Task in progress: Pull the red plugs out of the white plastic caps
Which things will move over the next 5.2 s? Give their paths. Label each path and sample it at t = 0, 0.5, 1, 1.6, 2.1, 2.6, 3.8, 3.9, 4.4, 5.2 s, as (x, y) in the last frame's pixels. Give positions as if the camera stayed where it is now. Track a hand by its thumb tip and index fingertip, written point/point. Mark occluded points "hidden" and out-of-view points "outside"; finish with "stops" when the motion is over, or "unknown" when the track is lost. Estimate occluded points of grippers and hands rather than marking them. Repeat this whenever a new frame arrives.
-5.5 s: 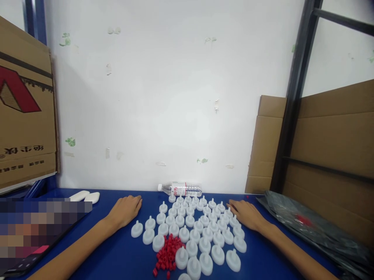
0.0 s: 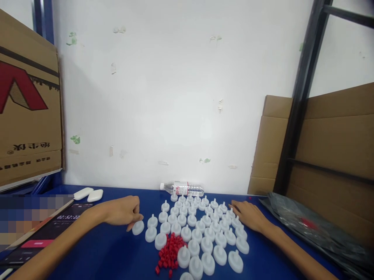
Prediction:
white plastic nozzle cap: (138, 227) (186, 238) (199, 241) (199, 243) (193, 254) (191, 258) (185, 257) (172, 230) (158, 226) (137, 220)
white plastic nozzle cap: (186, 277) (186, 277) (186, 277) (186, 277) (186, 277) (186, 277) (186, 277) (186, 277) (186, 277) outside
small red plug: hidden hidden hidden hidden hidden hidden (178, 235) (174, 233) (158, 224) (138, 213)
left hand: (144, 218)/(125, 230) (185, 232)/(174, 244) outside outside (178, 241)/(174, 260) (184, 241)/(180, 267) (177, 239)/(171, 263) (164, 219)/(155, 243) (140, 209)/(134, 216) (155, 278)/outside
right hand: (232, 204)/(237, 212) (177, 247)/(181, 231) (194, 240)/(199, 247) (190, 245)/(193, 243) (187, 257)/(188, 259) (188, 262)/(187, 257) outside/(176, 245) (176, 272)/(180, 228) (183, 266)/(189, 278) outside

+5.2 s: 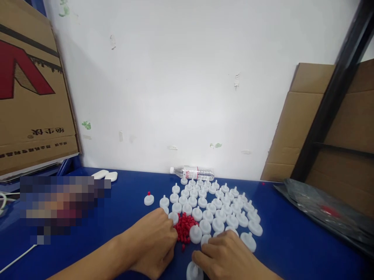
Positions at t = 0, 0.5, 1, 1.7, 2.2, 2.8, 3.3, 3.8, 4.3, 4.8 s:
white plastic nozzle cap: (195, 271) (192, 240) (199, 228) (199, 228) (200, 229) (198, 235) (187, 203) (156, 193) stops
white plastic nozzle cap: (164, 202) (164, 202) (164, 202) (164, 202) (164, 202) (164, 202) (164, 202) (164, 202) (166, 196) (199, 220)
small red plug: hidden hidden hidden (188, 222) (190, 224) hidden hidden hidden hidden (157, 188)
left hand: (168, 250)/(162, 251) (168, 244)/(166, 245) (182, 224)/(176, 232) (184, 221)/(186, 220) (188, 225)/(188, 230) (186, 233)/(186, 251) (178, 197)/(178, 209) (154, 185)/(156, 190) (167, 190)/(167, 194) (190, 216)/(189, 218)
right hand: (188, 274)/(206, 268) (194, 251)/(193, 231) (199, 232)/(194, 216) (199, 233)/(192, 219) (201, 235)/(196, 213) (199, 245)/(192, 222) (196, 238)/(199, 198) (201, 233)/(189, 218) (202, 229)/(191, 217) (199, 225)/(194, 213)

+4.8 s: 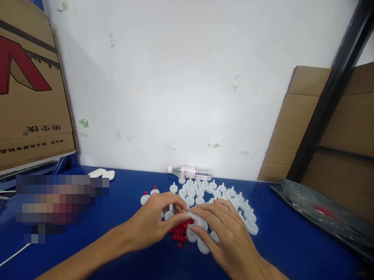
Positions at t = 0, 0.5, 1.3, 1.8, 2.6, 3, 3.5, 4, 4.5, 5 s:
white plastic nozzle cap: (197, 219) (200, 223) (195, 226) (197, 224) (195, 228) (164, 177) (152, 185) (140, 193) stops
white plastic nozzle cap: (192, 233) (192, 233) (192, 233) (192, 233) (192, 233) (192, 233) (192, 233) (192, 234) (193, 230) (194, 223)
small red plug: (140, 244) (139, 247) (184, 220) (187, 221) hidden hidden hidden (140, 187) stops
left hand: (188, 215)/(187, 217) (138, 248)/(129, 249) (188, 222)/(190, 224) (189, 219)/(191, 232) (187, 223)/(186, 244) (157, 174)/(158, 176) (149, 180)/(147, 185) (174, 225)/(177, 230) (173, 226)/(174, 228) (175, 221)/(177, 224)
right hand: (197, 224)/(191, 212) (198, 225)/(191, 215) (193, 231)/(194, 221) (197, 232)/(197, 225) (197, 234)/(199, 240) (200, 223)/(198, 222) (196, 230)/(191, 231) (198, 227)/(194, 232) (201, 225)/(198, 232) (200, 224)/(196, 223)

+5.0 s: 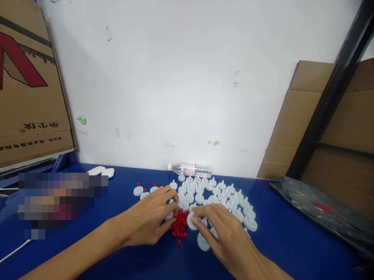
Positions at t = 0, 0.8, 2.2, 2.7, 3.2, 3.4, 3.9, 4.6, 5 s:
white plastic nozzle cap: (193, 220) (198, 222) (198, 223) (197, 222) (161, 190) (160, 193) hidden hidden (159, 195)
white plastic nozzle cap: (160, 208) (160, 208) (160, 208) (160, 208) (160, 208) (160, 208) (159, 208) (193, 220) (197, 213)
small red plug: hidden hidden (186, 219) (187, 219) hidden hidden hidden hidden (159, 189)
left hand: (174, 218)/(175, 221) (189, 221)/(199, 226) (183, 218)/(189, 225) (182, 221)/(195, 220) (161, 185)/(161, 190) (160, 189)/(162, 194) (164, 190)/(161, 195) (182, 214)/(185, 220) (181, 239)/(172, 244)
right hand: (198, 221)/(195, 220) (194, 232)/(195, 215) (196, 232)/(197, 223) (198, 231)/(197, 222) (204, 223)/(194, 218) (203, 225)/(192, 222) (203, 224)/(192, 220) (193, 228)/(191, 205) (199, 218)/(195, 203)

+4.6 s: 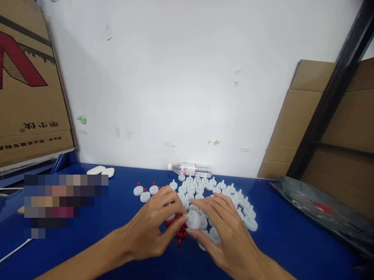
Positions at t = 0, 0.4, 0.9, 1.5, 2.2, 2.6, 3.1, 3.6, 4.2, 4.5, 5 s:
white plastic nozzle cap: (193, 220) (197, 212) (199, 220) (199, 214) (197, 229) (195, 229) (185, 197) (151, 203) hidden hidden hidden
white plastic nozzle cap: (169, 214) (169, 214) (169, 214) (169, 214) (169, 214) (169, 214) (169, 214) (169, 214) (170, 214) (180, 208) (196, 220)
small red plug: hidden hidden hidden (186, 209) (184, 224) (183, 224) hidden hidden hidden hidden hidden
left hand: (182, 213)/(186, 220) (181, 239)/(172, 244) (181, 237)/(178, 242) (181, 211)/(187, 213) (184, 223)/(181, 239) (185, 220)/(182, 239) (176, 193)/(172, 203) (149, 195)/(143, 201) (170, 207)/(166, 212) (176, 202)/(173, 209) (165, 220)/(144, 225)
right hand: (193, 228)/(191, 205) (199, 218)/(195, 203) (199, 225)/(192, 210) (200, 220)/(194, 204) (193, 235)/(188, 218) (192, 235)/(186, 219) (193, 222)/(191, 194) (201, 215)/(193, 201) (201, 216)/(192, 211) (192, 227)/(189, 204) (193, 226)/(189, 211)

